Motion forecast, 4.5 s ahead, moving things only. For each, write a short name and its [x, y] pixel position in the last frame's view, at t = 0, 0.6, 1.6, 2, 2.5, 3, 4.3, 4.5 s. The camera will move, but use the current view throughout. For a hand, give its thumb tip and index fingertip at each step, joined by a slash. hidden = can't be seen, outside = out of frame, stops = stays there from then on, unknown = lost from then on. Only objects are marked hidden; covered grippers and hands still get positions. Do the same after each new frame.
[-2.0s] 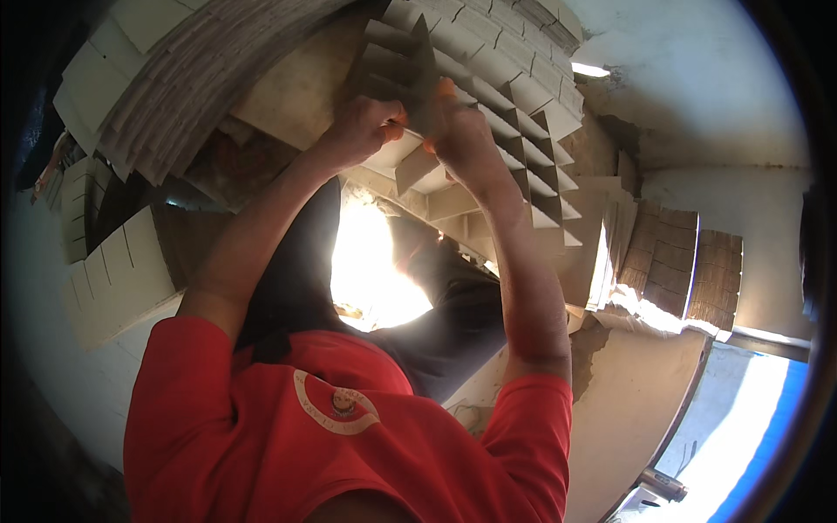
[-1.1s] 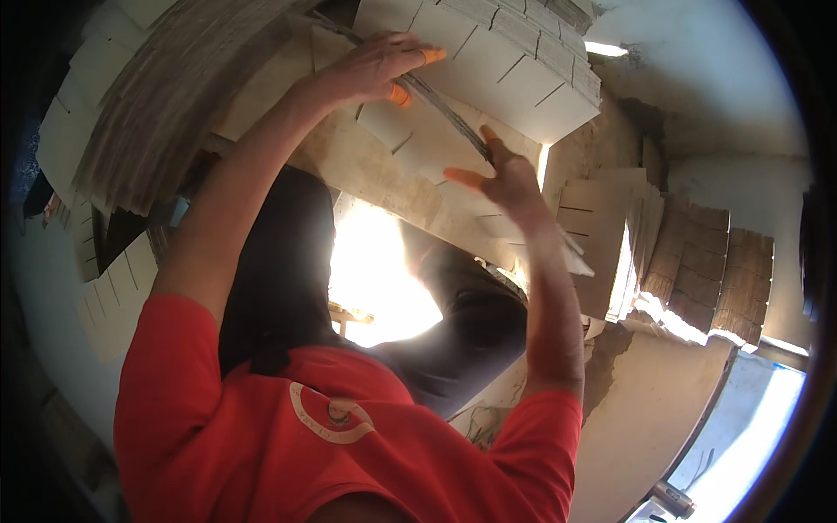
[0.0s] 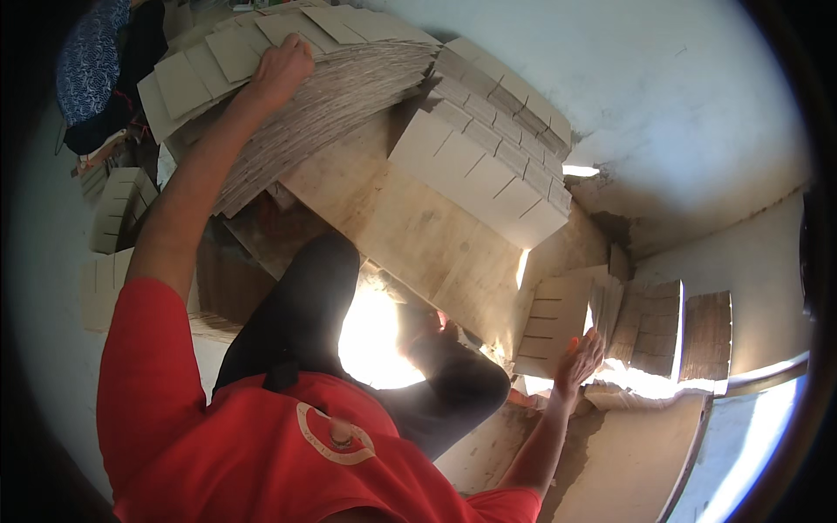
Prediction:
assembled cardboard divider grid: [277, 34] [307, 13] hidden hidden hidden hidden hidden hidden
short slotted cardboard sheet: [553, 320] [557, 325] [600, 221] [597, 220] [588, 228] [589, 233] [583, 230] [576, 230]
long slotted cardboard strip: [471, 180] [471, 180] [467, 186] [462, 189] [456, 210] [454, 207] [448, 215] [454, 225]
left hand: [286, 63]/[294, 54] [304, 53]/[307, 28] [509, 179]/[520, 173] [509, 192]/[512, 194] [498, 221]/[505, 224] [500, 228]/[500, 231] [498, 245]/[504, 245] [503, 258]/[509, 258]
right hand: [577, 336]/[594, 327] [571, 344]/[578, 340] [593, 267]/[590, 281] [591, 262]/[595, 267] [583, 267]/[603, 261] [584, 272]/[604, 265] [574, 270]/[596, 261] [565, 267]/[588, 258]

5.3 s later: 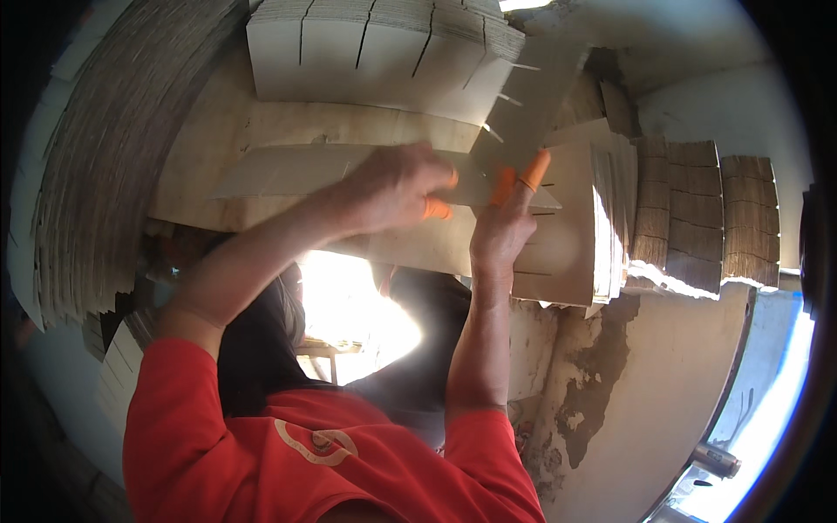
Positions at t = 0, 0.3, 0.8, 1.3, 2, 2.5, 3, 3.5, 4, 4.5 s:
short slotted cardboard sheet: [526, 118] [539, 94] [549, 95] [520, 110] [540, 108] [537, 99] [534, 102] [526, 112] [506, 128] [514, 108]
long slotted cardboard strip: [360, 173] [386, 170] [386, 185] [383, 204] [387, 214] [384, 228] [381, 242] [379, 241] [378, 229] [386, 240]
long slotted cardboard strip: [373, 68] [373, 68] [367, 75] [377, 105] [402, 164] [399, 168] [393, 186] [387, 194] [387, 188] [397, 201]
long slotted cardboard strip: hidden hidden hidden [370, 56] [374, 62] [369, 67] [361, 89] [368, 97] [391, 130] [398, 151]
left hand: [435, 203]/[439, 179] [427, 63]/[437, 35] [422, 61]/[433, 57] [439, 113]/[450, 113] [433, 61]/[440, 28] [421, 50]/[432, 45] [416, 76]/[426, 77] [425, 91]/[438, 88] [459, 142]/[445, 119] [425, 48]/[435, 31]
right hand: [503, 184]/[544, 155] [513, 183]/[555, 152] [523, 174]/[565, 155] [512, 188]/[549, 153] [511, 196]/[547, 165] [510, 203]/[552, 166] [512, 198]/[548, 171] [508, 209]/[546, 175] [496, 207]/[534, 176] [505, 204]/[533, 174]

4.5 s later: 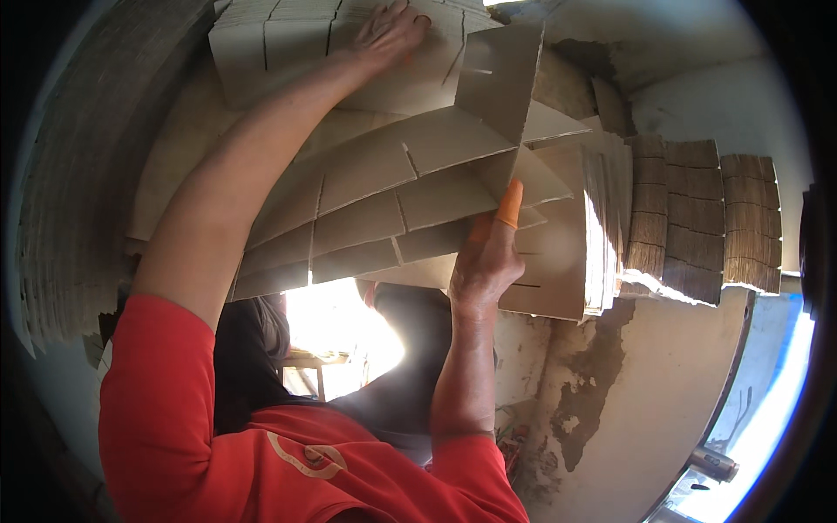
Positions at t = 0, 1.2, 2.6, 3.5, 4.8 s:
short slotted cardboard sheet: [497, 111] [488, 131] [456, 172] [476, 210] [472, 291]
long slotted cardboard strip: [360, 259] [354, 250] [330, 261] [334, 241] [310, 249]
long slotted cardboard strip: [364, 222] [359, 210] [333, 225] [331, 203] [294, 196]
long slotted cardboard strip: [369, 163] [362, 169] [335, 188] [335, 159] [292, 149]
long slotted cardboard strip: [337, 63] [341, 88] [342, 147] [322, 123] [247, 131]
short slotted cardboard sheet: [549, 242] [549, 242] [549, 242] [547, 235] [486, 174]
left hand: [404, 48]/[415, 29] [415, 70]/[418, 69] [410, 118]/[404, 110] [274, 158]/[278, 139] [343, 230]/[343, 221]
right hand: [488, 217]/[519, 185] [485, 220]/[517, 185] [478, 220]/[494, 172] [572, 265]/[588, 256] [549, 207]/[578, 138]

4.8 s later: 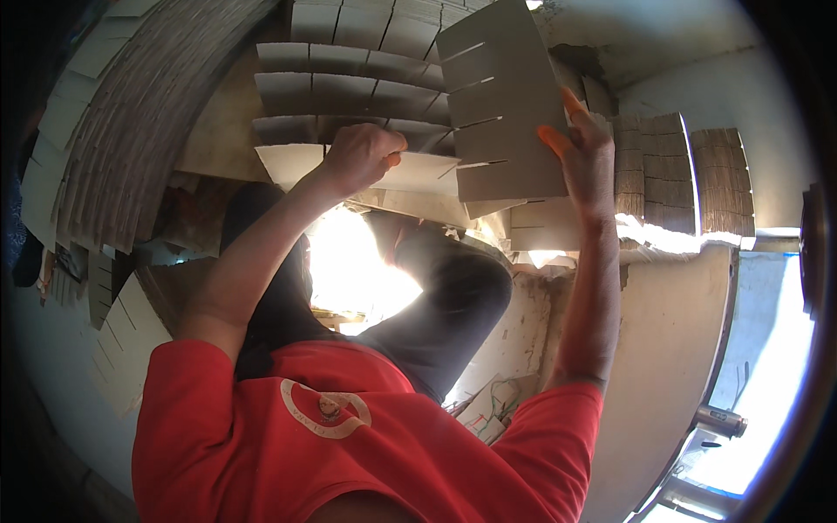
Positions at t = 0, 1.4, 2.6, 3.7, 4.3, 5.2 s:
short slotted cardboard sheet: [494, 207] [492, 193] [507, 157] [492, 197] [492, 196] [497, 133]
long slotted cardboard strip: [366, 171] [361, 166] [406, 163] [364, 164] [365, 162] [376, 159]
long slotted cardboard strip: [360, 128] [352, 117] [413, 128] [353, 122] [353, 115] [371, 117]
long slotted cardboard strip: [360, 95] [351, 88] [410, 99] [345, 86] [345, 81] [368, 85]
long slotted cardboard strip: [356, 61] [349, 58] [408, 70] [336, 56] [336, 54] [361, 58]
short slotted cardboard sheet: [507, 105] [451, 87] [452, 136] [446, 192] [445, 187] [446, 119]
short slotted cardboard sheet: [543, 225] [543, 225] [566, 183] [405, 90] [359, 95] [369, 120]
left hand: [396, 157]/[396, 150] [397, 148]/[398, 146] [404, 168]/[427, 124] [334, 143]/[344, 136] [343, 141]/[348, 133] [344, 138]/[350, 129]
right hand: [547, 132]/[562, 90] [482, 126]/[484, 85] [579, 205]/[594, 214] [500, 101]/[517, 65] [461, 91]/[467, 52] [405, 127]/[401, 112]

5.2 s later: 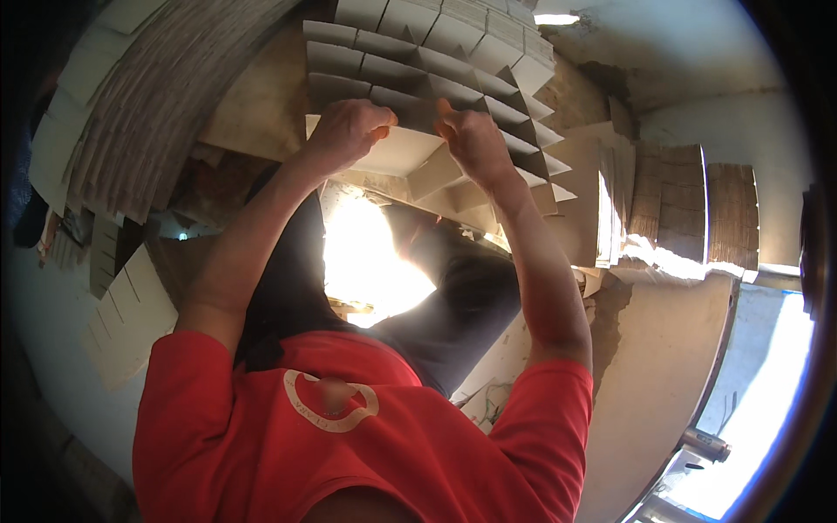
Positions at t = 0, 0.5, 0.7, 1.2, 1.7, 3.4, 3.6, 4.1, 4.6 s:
short slotted cardboard sheet: [534, 144] [530, 158] [533, 160] [530, 155] [517, 203] [525, 129] [523, 131] [512, 154] [444, 143]
long slotted cardboard strip: [412, 154] [443, 160] [445, 161] [432, 156] [383, 153] [416, 159] [406, 155] [419, 158] hidden
long slotted cardboard strip: [412, 112] [447, 126] [451, 126] [433, 118] [371, 104] hidden [409, 105] [422, 122] hidden
long slotted cardboard strip: [412, 80] [450, 95] [453, 96] [433, 87] [364, 70] hidden [411, 79] [425, 88] hidden
long slotted cardboard strip: [408, 52] [449, 68] [453, 69] [435, 62] [354, 42] hidden [404, 53] [427, 60] hidden
short slotted cardboard sheet: [487, 124] [485, 136] [487, 139] [489, 137] [479, 191] [480, 116] [478, 118] [488, 132] hidden
short slotted cardboard sheet: [432, 118] [433, 121] [436, 123] [439, 123] [426, 185] [427, 169] [424, 107] [438, 112] hidden
short slotted cardboard sheet: [575, 203] [568, 197] [574, 201] [618, 164] [433, 68] [358, 77] [359, 100] [375, 104] hidden
left hand: [383, 130]/[389, 121] [379, 135]/[387, 118] [376, 134]/[385, 117] [344, 128]/[351, 99] [348, 130]/[352, 122] [352, 127]/[357, 119] [353, 127]/[358, 117] [361, 120]/[385, 67] [368, 81]/[372, 70]
right hand: [444, 126]/[441, 111] [585, 218]/[607, 214] [586, 220]/[606, 221] [629, 189]/[628, 198] [498, 78]/[521, 39] [392, 87]/[389, 75] [383, 109]/[382, 105] [489, 77]/[523, 65] [432, 130]/[448, 132]

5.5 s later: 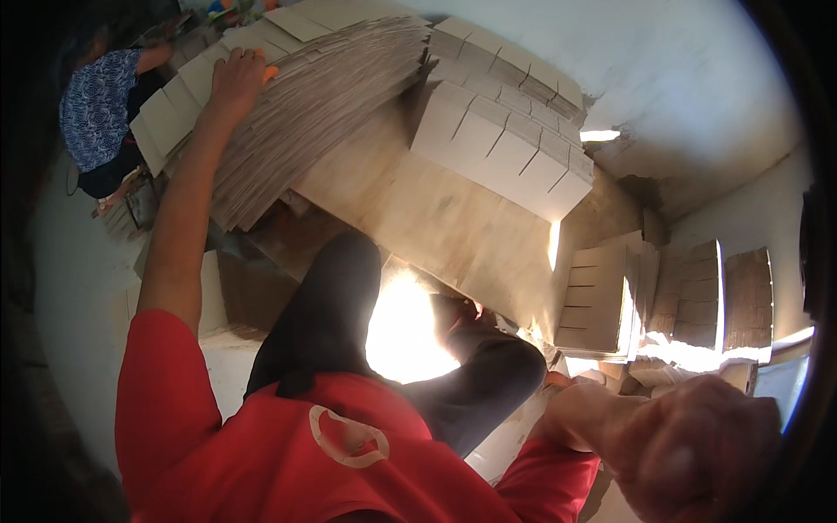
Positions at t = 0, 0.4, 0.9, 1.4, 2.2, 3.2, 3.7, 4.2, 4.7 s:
short slotted cardboard sheet: [268, 42] [244, 60] [244, 60] [244, 60] hidden hidden hidden hidden hidden
bundle of long slotted cardboard strips: [203, 290] [203, 290] [203, 290] [203, 290] [172, 308] [145, 330] [237, 237] [476, 181] [489, 186]
left hand: [263, 70]/[256, 55] [156, 177]/[146, 147] [182, 306]/[167, 253] [156, 311]/[120, 296] [186, 335]/[193, 340] [157, 369]/[165, 357] [144, 305]/[160, 263] [457, 212]/[455, 199] [471, 218]/[466, 224]

